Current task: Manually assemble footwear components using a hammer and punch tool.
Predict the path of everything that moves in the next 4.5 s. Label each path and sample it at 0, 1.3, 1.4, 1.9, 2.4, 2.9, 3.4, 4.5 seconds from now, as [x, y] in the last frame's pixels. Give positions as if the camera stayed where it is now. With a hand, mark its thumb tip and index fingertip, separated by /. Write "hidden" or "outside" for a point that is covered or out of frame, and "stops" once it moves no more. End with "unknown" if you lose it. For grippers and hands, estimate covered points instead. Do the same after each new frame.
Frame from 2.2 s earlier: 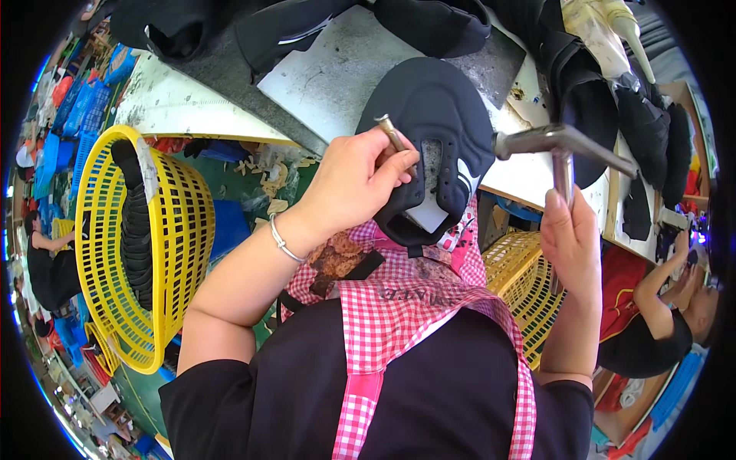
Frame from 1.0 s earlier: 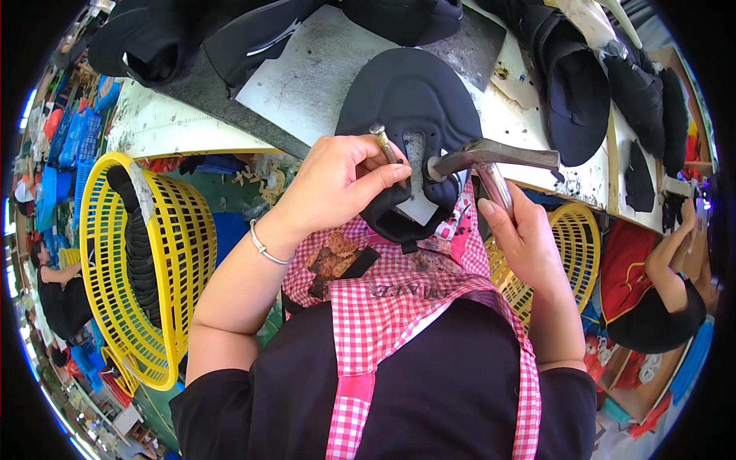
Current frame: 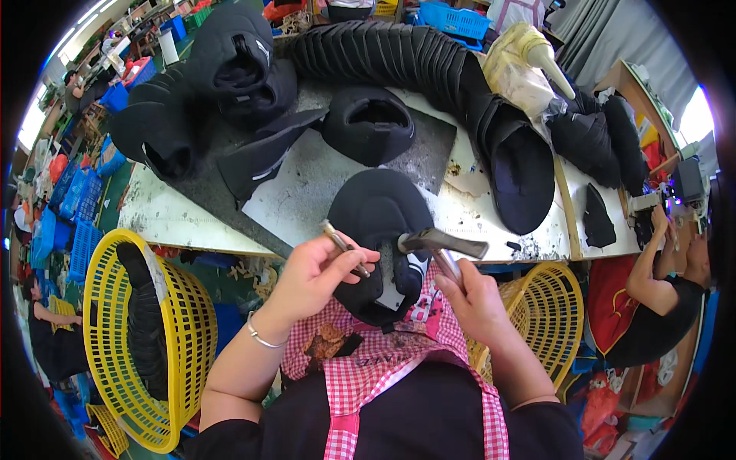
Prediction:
metal hammer: [443, 251] [441, 247] [439, 249] [459, 224] [448, 246] [513, 139] [495, 157] [628, 265]
metal hole punch: [344, 247] [252, 161] [330, 228] [354, 237] [376, 247] [353, 234] [347, 221] hidden
black shoe upper: [382, 230] [382, 230] [382, 230] [382, 230] [382, 230] [382, 230] [382, 230] [556, 261]
left hand: [360, 253]/[366, 259] [243, 149]/[258, 178] [342, 237]/[348, 243] [363, 253]/[361, 254] [380, 267]/[375, 260] [363, 249]/[358, 243] [362, 234]/[360, 234] [378, 169]/[374, 163]
right hand: [439, 282]/[450, 273] [437, 272]/[452, 270] [435, 275]/[448, 273] [456, 258]/[468, 266] [450, 275]/[457, 274] [504, 186]/[498, 196] [486, 199]/[483, 202] [596, 261]/[603, 253]

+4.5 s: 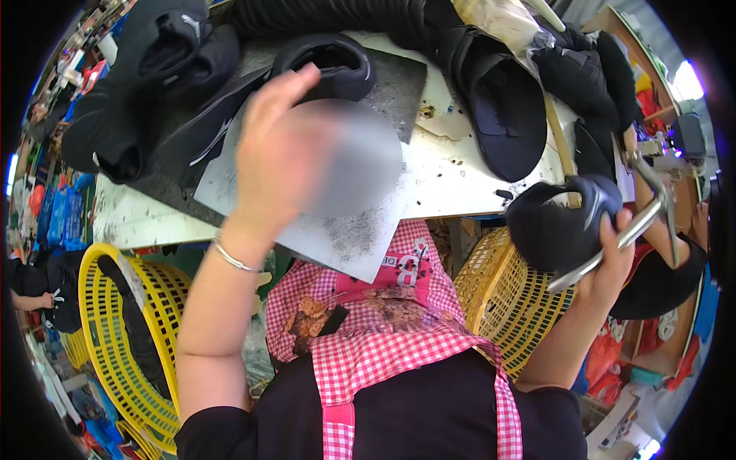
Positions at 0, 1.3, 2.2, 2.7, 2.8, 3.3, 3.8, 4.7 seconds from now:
metal hammer: [638, 224] [420, 116] [441, 234] [465, 237] [486, 193] [599, 123] [578, 108] [514, 127]
metal hole punch: hidden [373, 305] [360, 209] [400, 244] [369, 210] [370, 206] [358, 191] [349, 168]
black shoe upper: [560, 221] [498, 125] stops
left hand: [329, 125]/[322, 120] [353, 305]/[350, 302] [373, 231]/[372, 232] [390, 254]/[387, 245] [379, 233]/[373, 226] [378, 226]/[373, 218] [371, 207]/[366, 205] [369, 185]/[365, 186]
right hand: [603, 216]/[610, 207] [388, 170]/[422, 147] [443, 270]/[447, 251] [461, 269]/[479, 254] [486, 234]/[495, 236] [587, 177]/[562, 200] [566, 163]/[552, 182] [506, 176]/[505, 184]

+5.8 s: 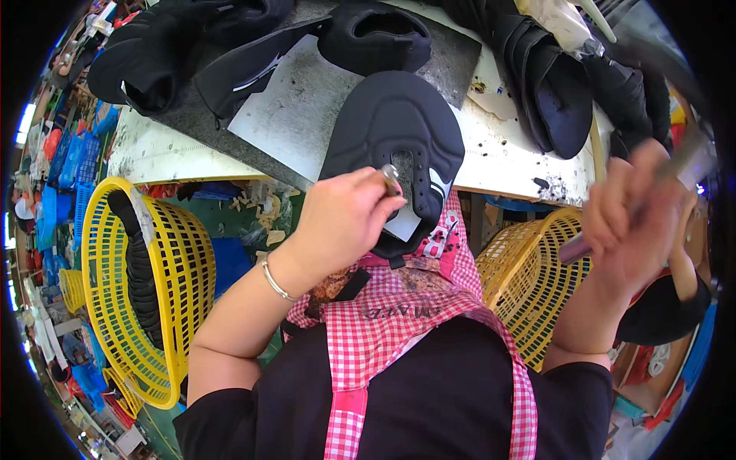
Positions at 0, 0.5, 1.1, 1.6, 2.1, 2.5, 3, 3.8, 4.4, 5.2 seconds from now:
metal hammer: [681, 144] [502, 123] [551, 88] [549, 80] [529, 92] [459, 130] [515, 216] [584, 64] [470, 207] [507, 194]
metal hole punch: [391, 181] [363, 158] [360, 148] [361, 140] [361, 130] [396, 147] [412, 149] [410, 296] [374, 201] [420, 199]
black shoe upper: [396, 146] [396, 146] [396, 146] [396, 146] [396, 146] [396, 146] [445, 178] [572, 116] [561, 103] [561, 103]
black shoe upper: [375, 38] [375, 38] [375, 38] [375, 38] [375, 38] [375, 38] [375, 38] [396, 173] [387, 143] [387, 143]
left hand: [397, 200]/[390, 191] [379, 170]/[376, 170] [376, 163]/[374, 163] [379, 155]/[374, 155] [379, 144]/[375, 146] [390, 156]/[382, 154] [430, 162]/[430, 160] [391, 307]/[392, 292] [398, 223]/[405, 214] [415, 207]/[411, 200]
right hand: [666, 179]/[623, 178] [503, 177]/[510, 196] [542, 136]/[536, 151] [536, 130]/[530, 141] [522, 142]/[519, 154] [454, 175]/[469, 181] [470, 256]/[479, 215] [572, 48]/[570, 58] [471, 243]/[479, 237] [514, 226]/[522, 207]

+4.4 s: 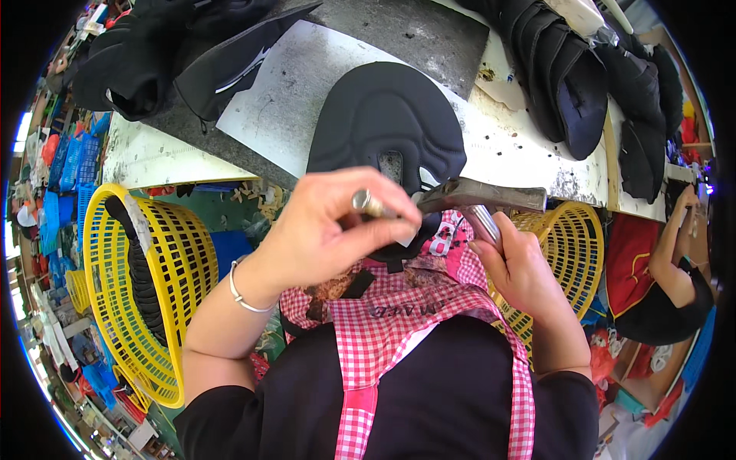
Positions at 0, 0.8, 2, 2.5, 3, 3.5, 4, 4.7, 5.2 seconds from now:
metal hammer: [477, 207] [518, 200] [532, 159] [698, 256] hidden [602, 81] [521, 131] [693, 250] [680, 94]
metal hole punch: [373, 206] [424, 200] [421, 169] [433, 172] [400, 133] [383, 114] [400, 122] [384, 182] [352, 157]
left hand: [399, 229]/[407, 220] [419, 208]/[414, 201] [419, 175]/[411, 169] [423, 188]/[415, 177] [411, 154]/[406, 151] [404, 134]/[396, 134] [406, 147]/[401, 131] [389, 209]/[385, 197] [371, 176]/[368, 175]
right hand: [477, 246]/[486, 239] [524, 236]/[534, 214] [556, 223]/[544, 198] unknown

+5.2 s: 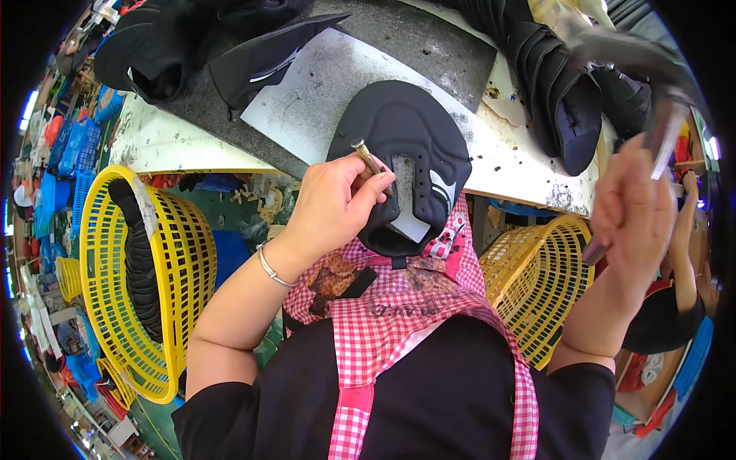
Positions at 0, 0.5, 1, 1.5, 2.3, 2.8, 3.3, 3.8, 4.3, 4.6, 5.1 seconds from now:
metal hammer: [665, 109] [502, 149] [485, 142] [483, 147] [513, 167] [646, 242] [598, 104] [499, 102] [535, 86] [497, 208] [535, 179]
metal hole punch: [369, 160] [390, 178] [386, 171] [396, 170] [366, 132] [369, 90] [266, 18] [356, 214] [409, 169] [416, 161] [422, 172]
black shoe upper: [401, 153] [401, 153] [401, 153] [401, 153] [401, 153] [554, 205] [590, 136] stops
black shoe upper: [260, 60] [260, 60] [260, 60] [260, 60] [260, 60] [260, 60] [388, 48] [415, 179] [414, 146] stops
left hand: [386, 179]/[382, 178] [391, 192]/[387, 184] [387, 181]/[382, 171] [392, 181]/[386, 167] [383, 150]/[378, 151] [385, 110]/[375, 100] [291, 16]/[302, 37] [372, 217]/[376, 216] [424, 188]/[419, 186] [427, 185]/[422, 187] [426, 196]/[425, 188]
right hand: [639, 154]/[619, 164] [504, 203]/[515, 198] [497, 199]/[506, 190] [488, 197]/[496, 183] [486, 217]/[494, 212] [598, 259]/[607, 258] [583, 84]/[582, 89] [459, 168]/[482, 137] [515, 128]/[520, 136] [497, 243]/[505, 226] [534, 227]/[544, 221]

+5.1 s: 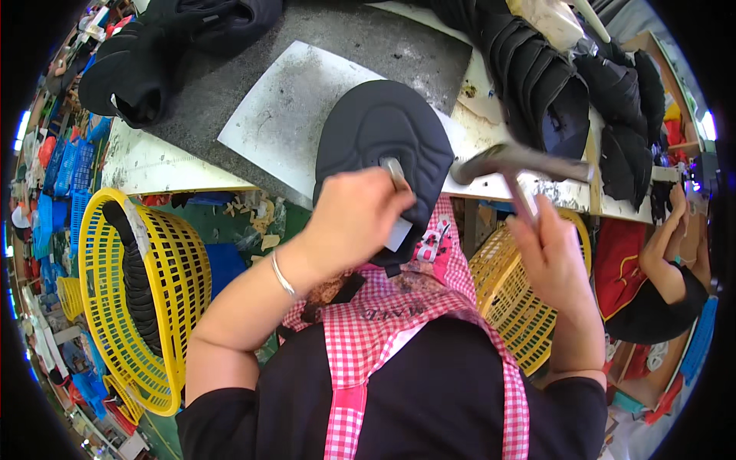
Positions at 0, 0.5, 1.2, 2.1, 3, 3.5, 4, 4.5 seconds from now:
metal hammer: [514, 175] [671, 239] [512, 142] [672, 160] [684, 146] [495, 141] [487, 138] [460, 149]
metal hole punch: [397, 176] [416, 181] [395, 153] [397, 128] [372, 181] [353, 163] [364, 164] [369, 167]
left hand: [402, 200]/[401, 192] [412, 192]/[412, 180] [400, 176]/[396, 170] [409, 146]/[403, 139] [381, 202]/[375, 193] [370, 180]/[366, 178] [376, 194]/[371, 184] [374, 185]/[368, 173]
right hand: [515, 224]/[526, 218] [676, 247]/[653, 221] [514, 196]/[526, 196] [658, 121]/[630, 110] [665, 172]/[639, 167] [494, 200]/[505, 206] [493, 194]/[510, 195] [479, 204]/[491, 193]

